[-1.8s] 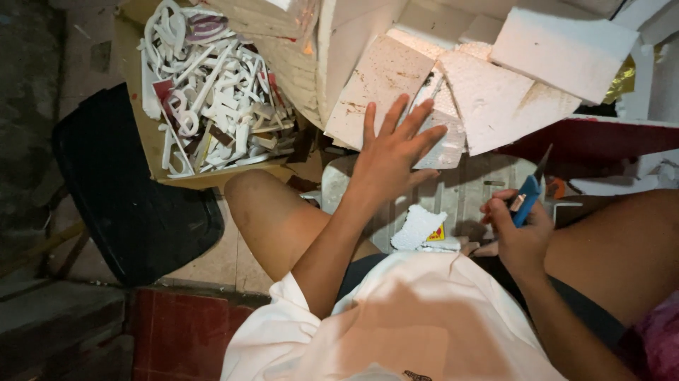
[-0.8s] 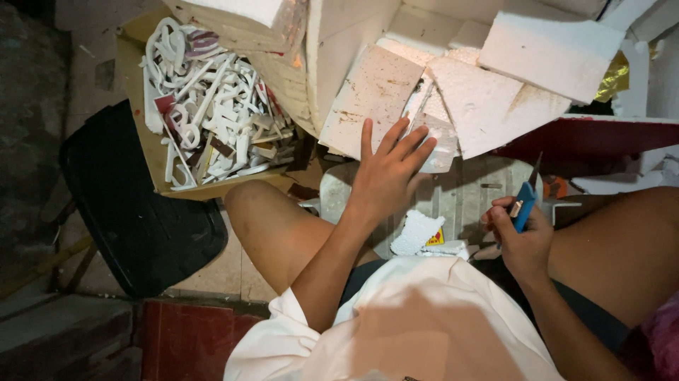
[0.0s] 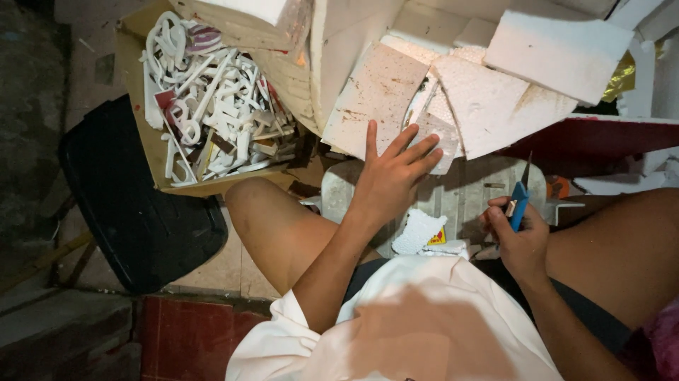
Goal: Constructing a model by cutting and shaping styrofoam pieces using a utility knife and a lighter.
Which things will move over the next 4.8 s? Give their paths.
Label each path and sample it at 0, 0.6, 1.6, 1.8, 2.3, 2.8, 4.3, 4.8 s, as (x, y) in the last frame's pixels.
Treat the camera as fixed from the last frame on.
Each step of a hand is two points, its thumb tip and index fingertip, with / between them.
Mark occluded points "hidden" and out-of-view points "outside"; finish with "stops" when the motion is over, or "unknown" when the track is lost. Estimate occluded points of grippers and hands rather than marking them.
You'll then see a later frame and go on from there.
blue utility knife: (518, 204) (512, 207) (526, 194) (510, 184) (511, 187) (522, 187) (462, 165) (472, 162)
left hand: (427, 172)/(440, 152) (424, 167)/(439, 145) (356, 125)/(363, 99) (407, 160)/(417, 134) (407, 178)/(425, 145) (409, 182)/(426, 146) (436, 150)/(438, 144) (440, 153)/(428, 150)
right hand: (493, 207)/(491, 205) (488, 211)/(487, 208) (516, 207)/(522, 177) (503, 200)/(509, 175) (506, 204)/(509, 183) (517, 205)/(521, 183) (486, 179)/(461, 164) (497, 175)/(474, 167)

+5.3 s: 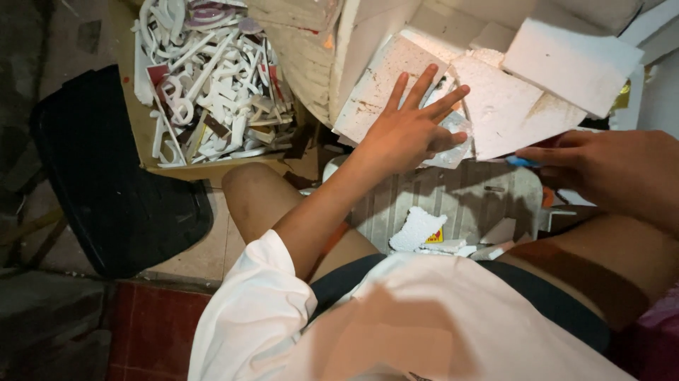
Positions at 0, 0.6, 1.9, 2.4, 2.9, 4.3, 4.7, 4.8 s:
blue utility knife: (524, 161) (484, 190) (484, 184) (508, 218) (511, 204) (474, 211) stops
short thin glue stick: (494, 189) hidden hidden hidden hidden (496, 186) (548, 185) (563, 182)
left hand: (458, 146)/(438, 149) (434, 154)/(461, 136) (432, 152)/(460, 136) (438, 154)/(464, 125) (447, 151)/(441, 131) (432, 156)/(438, 133) (438, 177)/(455, 126) (442, 174)/(460, 123)
right hand: (552, 179)/(519, 149) (460, 169)/(456, 175) (455, 167)/(451, 178) (460, 210)/(475, 206) (482, 211)/(483, 212) (507, 191)/(507, 190) (551, 193)/(558, 185) (573, 194)/(583, 184)

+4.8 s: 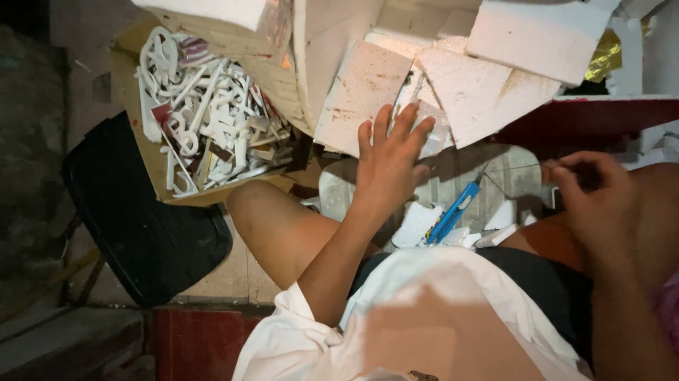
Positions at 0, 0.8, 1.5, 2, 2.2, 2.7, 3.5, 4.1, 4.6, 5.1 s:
blue utility knife: (456, 208) (460, 200) (462, 194) (460, 201) (461, 193) (454, 197) (461, 197) stops
short thin glue stick: (545, 164) (652, 166) (599, 154) (593, 132) (581, 143) (490, 192) (495, 172) stops
left hand: (421, 173)/(427, 121) (563, 202)/(558, 157) (455, 203)/(439, 202) (453, 209)/(431, 203) (472, 224)/(445, 204) (454, 213)/(434, 211) (456, 215)/(440, 211) stops
right hand: (559, 175)/(567, 163) (676, 179)/outside (611, 163)/(622, 150) (605, 145)/(621, 123) (598, 154)/(606, 143) (501, 196)/(495, 189) (491, 177)/(494, 164) (492, 179)/(494, 171) (493, 175)/(495, 169) (496, 180)/(494, 178)

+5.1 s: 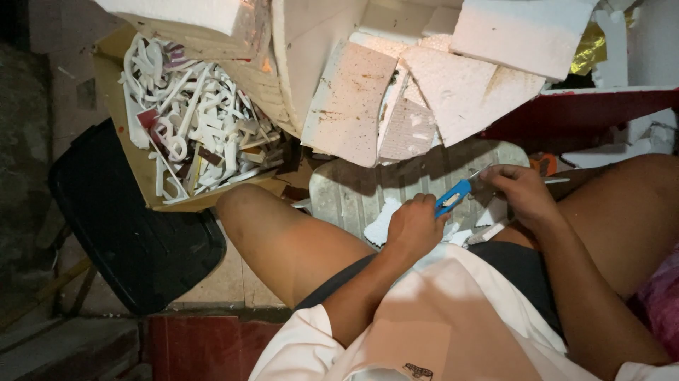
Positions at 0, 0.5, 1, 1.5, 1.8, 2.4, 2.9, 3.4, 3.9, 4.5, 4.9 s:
blue utility knife: (451, 198) (430, 194) (431, 195) (427, 208) stops
short thin glue stick: (483, 173) (502, 164) (488, 183) (474, 200) (516, 174) outside outside outside outside outside outside
left hand: (447, 218)/(430, 210) (430, 217)/(414, 212) (434, 214)/(417, 200) (424, 193)/(411, 187) (400, 184)/(390, 181) (415, 167)/(410, 125) (411, 180)/(410, 145) (419, 183)/(414, 153) (420, 182)/(413, 160) stops
right hand: (484, 177)/(482, 175) (505, 168)/(509, 161) (492, 182)/(507, 182) (487, 202)/(484, 195) (529, 182)/(526, 168) outside outside outside outside outside outside

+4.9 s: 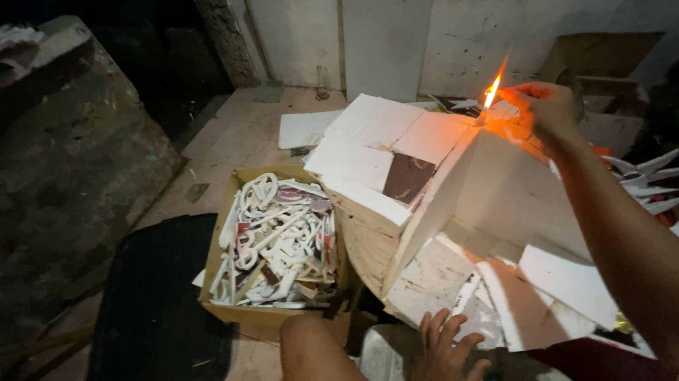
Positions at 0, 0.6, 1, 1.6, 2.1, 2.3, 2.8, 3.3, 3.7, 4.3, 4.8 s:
short thin glue stick: (495, 92) (507, 95) (514, 96) (501, 90) (502, 90) (503, 91) (592, 126) outside (667, 298) (540, 345) (538, 335)
left hand: (492, 360)/(483, 338) (456, 319)/(468, 320) (483, 343)/(478, 339) (488, 360)/(479, 344) (488, 359)/(479, 344) (488, 359)/(479, 344) (479, 369)/(475, 345) (477, 366)/(473, 342) (500, 367)/(492, 324) (490, 366)/(491, 323) (494, 351)/(491, 321)
right hand: (512, 94)/(508, 94) (519, 104)/(512, 101) (527, 102)/(528, 98) (518, 93)/(514, 92) (519, 93)/(514, 91) (522, 94)/(518, 91) (622, 132)/(612, 129) outside outside (551, 351)/(548, 348) (551, 341)/(547, 338)

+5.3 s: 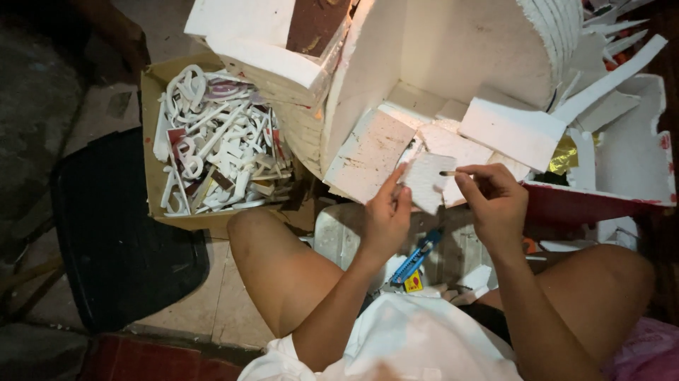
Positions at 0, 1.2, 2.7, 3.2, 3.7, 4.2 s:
short thin glue stick: (448, 174) (440, 168) (426, 183) (429, 175) (429, 194) (430, 189)
right hand: (454, 176)/(460, 172) (449, 170)/(455, 168) (431, 184)/(436, 178) (439, 173)/(442, 170) (436, 194)/(440, 192) (437, 187)/(443, 184)

